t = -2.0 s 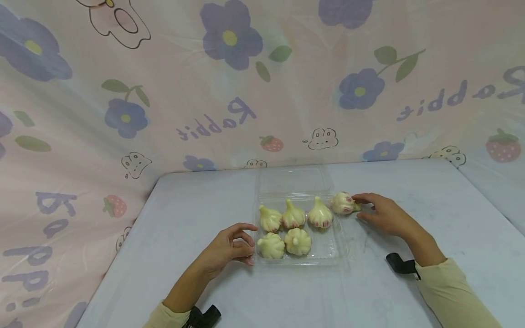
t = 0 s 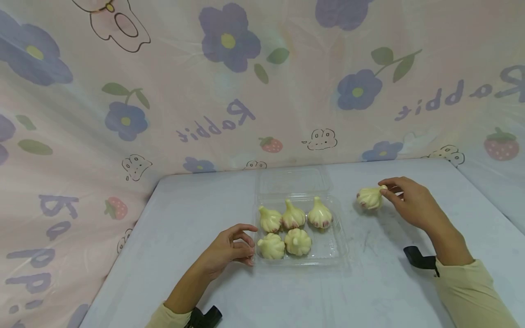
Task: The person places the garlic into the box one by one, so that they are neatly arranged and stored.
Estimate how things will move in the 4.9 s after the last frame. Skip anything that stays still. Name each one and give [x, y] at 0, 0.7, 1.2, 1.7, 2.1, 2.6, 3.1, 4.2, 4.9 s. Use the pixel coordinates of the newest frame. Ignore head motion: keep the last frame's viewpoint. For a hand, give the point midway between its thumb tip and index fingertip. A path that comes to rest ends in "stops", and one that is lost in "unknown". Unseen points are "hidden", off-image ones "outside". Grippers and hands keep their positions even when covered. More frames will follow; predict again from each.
white garlic bulb: [369, 199] [365, 206] [361, 208] [362, 209] [360, 211] [358, 208] [356, 209] stops
right hand: [384, 188] [373, 195] [366, 203] [369, 211] [368, 212] [367, 210] [363, 212] [357, 212] [359, 210]

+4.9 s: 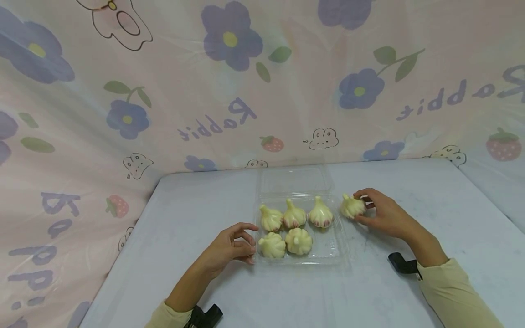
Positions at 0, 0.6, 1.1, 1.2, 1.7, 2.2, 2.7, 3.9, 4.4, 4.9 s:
white garlic bulb: [353, 208] [354, 210] [353, 211] [353, 209] [354, 205] [357, 204] [359, 204] [352, 205] [338, 214] [329, 223]
right hand: [360, 209] [359, 211] [357, 212] [358, 211] [360, 207] [360, 205] [366, 206] [358, 204] [344, 215] [334, 224]

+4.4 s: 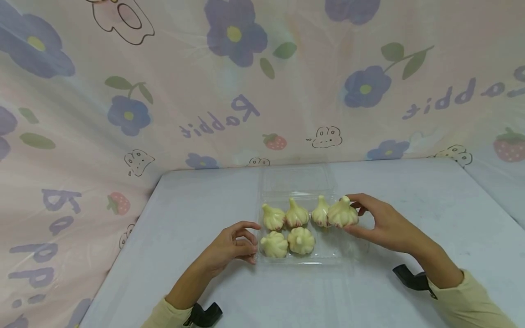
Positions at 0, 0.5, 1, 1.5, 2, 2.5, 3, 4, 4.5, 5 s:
white garlic bulb: [342, 214] [333, 224] [330, 232] [328, 235] [328, 238] [328, 242] [329, 243] [328, 244] [329, 242] [328, 240]
right hand: [348, 215] [338, 225] [334, 234] [333, 238] [332, 242] [332, 243] [333, 243] [329, 244] stops

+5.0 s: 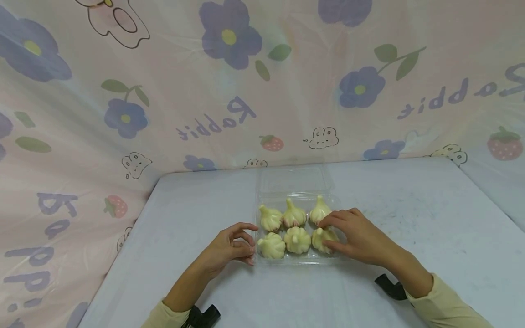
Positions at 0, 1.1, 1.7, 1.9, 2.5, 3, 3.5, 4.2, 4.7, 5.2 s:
left hand: [259, 241] [252, 199] [261, 185] [261, 186] [259, 183] [260, 170] [259, 161] [251, 148] [249, 158] [251, 186]
right hand: [325, 239] [344, 233] [346, 238] [346, 240] [348, 246] [346, 246] [344, 244] [344, 244] [359, 179] [360, 173]

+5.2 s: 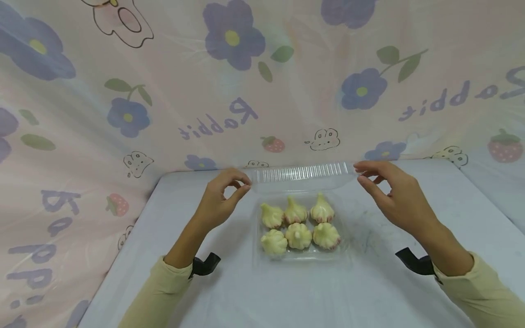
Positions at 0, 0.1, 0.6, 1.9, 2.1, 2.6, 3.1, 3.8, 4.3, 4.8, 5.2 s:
clear plastic clamshell box: [299, 218] [300, 217] [303, 205] stops
left hand: [253, 186] [255, 193] [260, 213] [262, 225] [261, 220] stops
right hand: [362, 174] [363, 182] [358, 208] [355, 222] [353, 215] stops

